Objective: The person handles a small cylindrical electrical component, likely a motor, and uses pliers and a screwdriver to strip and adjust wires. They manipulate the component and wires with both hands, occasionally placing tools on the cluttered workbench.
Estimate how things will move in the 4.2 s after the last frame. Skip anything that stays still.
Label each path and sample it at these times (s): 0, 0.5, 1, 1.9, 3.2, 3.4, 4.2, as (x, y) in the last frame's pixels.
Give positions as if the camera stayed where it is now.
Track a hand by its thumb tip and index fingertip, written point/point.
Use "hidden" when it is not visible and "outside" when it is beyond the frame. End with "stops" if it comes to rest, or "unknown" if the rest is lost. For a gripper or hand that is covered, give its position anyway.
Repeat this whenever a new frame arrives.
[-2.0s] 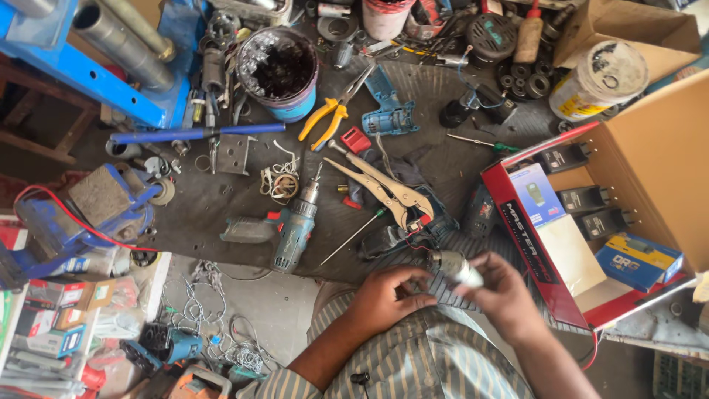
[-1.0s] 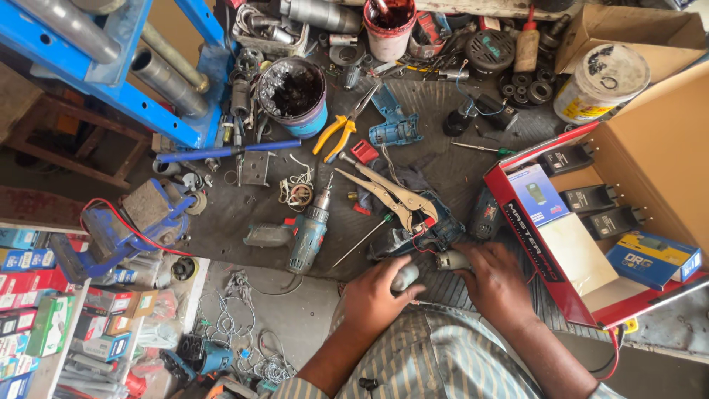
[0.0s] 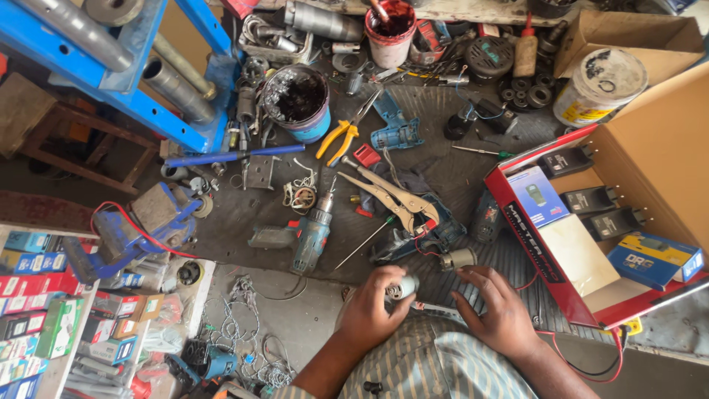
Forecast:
small silver cylindrical DC motor: (402, 288) (396, 276) (392, 271) (391, 256) stops
left hand: (415, 296)/(404, 271) (385, 289)/(378, 275) (367, 291)/(365, 274) (317, 246)/(318, 185) (465, 313)/(496, 240) (589, 380)/(629, 295) outside
right hand: (455, 297)/(463, 271) (425, 302)/(425, 287) (396, 298)/(400, 278) (334, 257)/(375, 198) (460, 343)/(543, 280) outside/(665, 332) outside

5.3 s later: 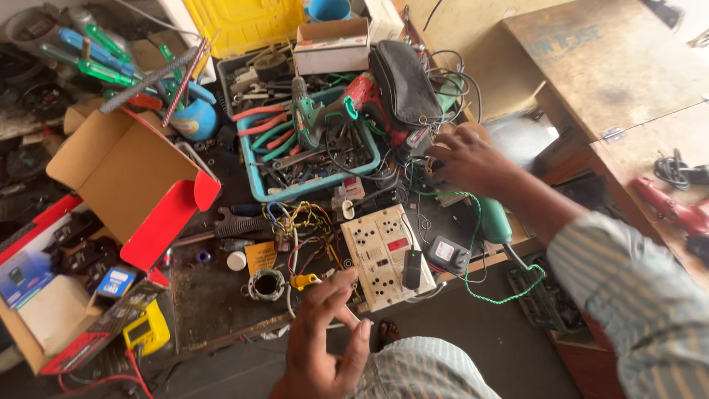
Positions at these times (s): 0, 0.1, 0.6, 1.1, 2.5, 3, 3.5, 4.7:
metal motor stator with wire leads: hidden hidden (426, 170) (433, 162) (404, 177) (398, 183) (411, 179) (425, 169)
left hand: (365, 323)/(343, 287) (371, 310)/(358, 278) (389, 224)/(395, 202) (365, 173)/(370, 155) (201, 328)/(206, 300) (245, 227)/(240, 203) (288, 144)/(278, 113) (288, 157)/(287, 149)
right hand: (444, 192)/(432, 183) (442, 176)/(435, 175) (424, 163)/(421, 153) (426, 115)/(423, 112) (399, 146)/(403, 147) (403, 150)/(404, 147) (423, 155)/(427, 152) (473, 184)/(468, 177)

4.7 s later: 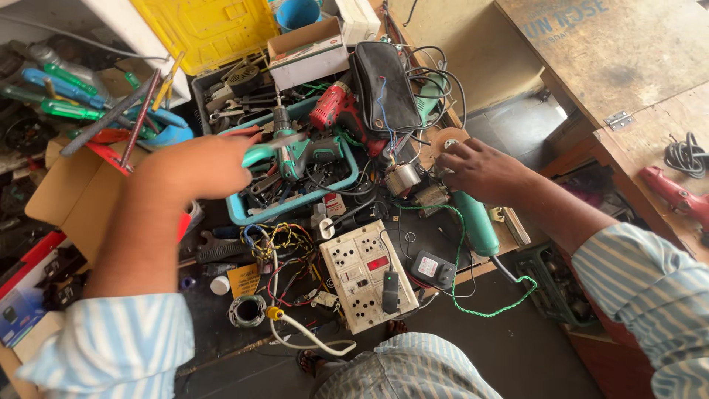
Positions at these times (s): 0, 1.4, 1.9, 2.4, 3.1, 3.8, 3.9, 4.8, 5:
green-handled cutting pliers: (259, 155) (351, 141) (325, 167) (331, 172) (332, 167) (331, 158) (332, 156) (337, 157) (345, 163)
metal motor stator with wire leads: (401, 177) hidden (385, 204) (370, 189) (371, 187) (367, 182) (362, 180) (378, 190) (376, 192)
left hand: (249, 180)/(250, 169) (380, 174)/(373, 169) (327, 198)/(325, 177) (301, 179)/(316, 156) (291, 172)/(304, 148) (299, 152)/(300, 146) (300, 150)/(302, 144) (303, 164)/(313, 139) (311, 169)/(320, 147)
right hand: (454, 190)/(447, 183) (398, 178)/(397, 172) (384, 184)/(383, 174) (368, 165)/(366, 155) (360, 163)/(358, 152) (356, 136)/(355, 133) (355, 126)/(352, 126) (343, 96)/(331, 102) (348, 94)/(336, 102)

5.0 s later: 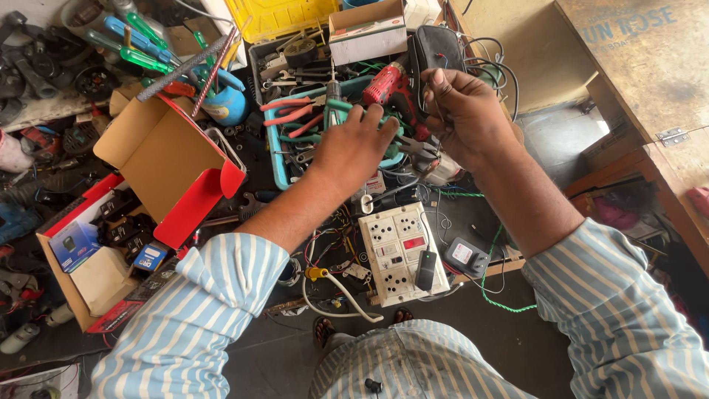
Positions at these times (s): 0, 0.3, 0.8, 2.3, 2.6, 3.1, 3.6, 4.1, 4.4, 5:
green-handled cutting pliers: (400, 142) (405, 148) (418, 149) outside outside outside (22, 330) outside outside outside
short thin piece of wire: (438, 109) (440, 112) (461, 111) outside (25, 371) (30, 358) (34, 346) (17, 373) outside outside
left hand: (376, 141)/(389, 120) (383, 146)/(395, 127) (407, 144)/(410, 132) outside outside outside (25, 345)/(33, 339) outside outside outside
right hand: (435, 68)/(420, 75) (441, 70)/(426, 77) (460, 70)/(446, 76) (18, 392)/(23, 388) (21, 353)/(33, 358) outside (20, 353)/(36, 336) (11, 382)/(23, 377) outside outside

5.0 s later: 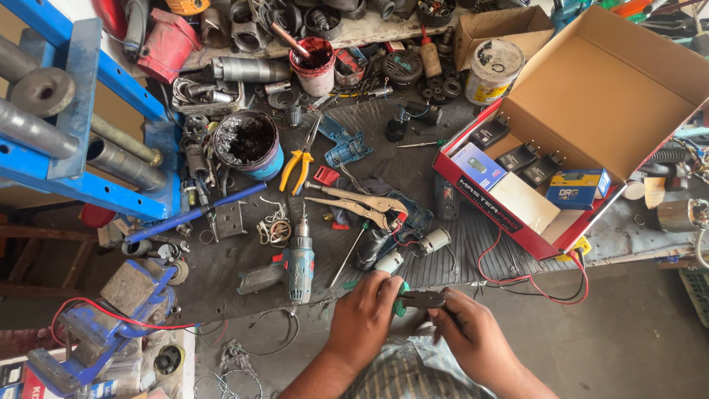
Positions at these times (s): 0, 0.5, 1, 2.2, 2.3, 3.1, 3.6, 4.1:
green-handled cutting pliers: (405, 298) (414, 297) (425, 313) (392, 306) (415, 310) (414, 315) (361, 279) (356, 288)
short thin piece of wire: (438, 304) (447, 303) (456, 311) (455, 322) (451, 323) (444, 326) (433, 283) (459, 255)
left hand: (388, 301)/(396, 278) (395, 300)/(405, 276) (425, 323)/(427, 306) (396, 312)/(400, 268) (399, 329)/(412, 274) (395, 326)/(413, 286) (377, 285)/(375, 276) (366, 292)/(365, 275)
right hand: (432, 311)/(426, 311) (444, 309)/(435, 305) (457, 321)/(459, 326) (469, 335)/(470, 346) (462, 333)/(468, 345) (448, 332)/(455, 346) (439, 292)/(438, 292) (460, 266)/(465, 257)

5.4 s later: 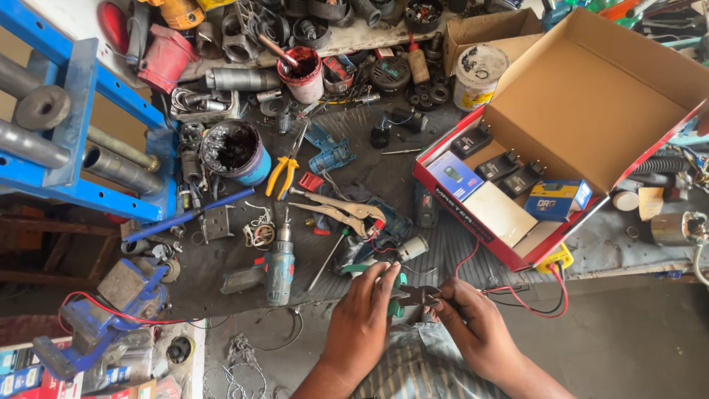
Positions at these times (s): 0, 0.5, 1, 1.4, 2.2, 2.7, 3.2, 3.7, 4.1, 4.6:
small silver cylindrical DC motor: (364, 269) (364, 269) (364, 269) (364, 269) (364, 269) (363, 271) (418, 299) (445, 307) (451, 310) (456, 315)
green-handled cutting pliers: (399, 295) (431, 310) (275, 297) (275, 231) (268, 215) stops
short thin piece of wire: (433, 298) (472, 304) (470, 289) (469, 277) (396, 297) (329, 302) (367, 306) (424, 295) (434, 298) (438, 304)
left hand: (379, 306)/(394, 263) (432, 319)/(434, 296) (295, 282)/(296, 281) (288, 239)/(271, 226) (389, 302)/(389, 301) (329, 306)/(333, 297) (359, 308)/(357, 300) (422, 300)/(413, 296) (433, 305)/(426, 300) (439, 310)/(431, 305)
right hand: (436, 304)/(440, 308) (470, 310)/(481, 317) (522, 304)/(513, 317) (484, 285)/(473, 299) (413, 301)/(406, 298) (370, 278)/(357, 259) (394, 319)/(394, 289) (449, 321)/(438, 289) (457, 325)/(446, 291) (460, 331)/(451, 298)

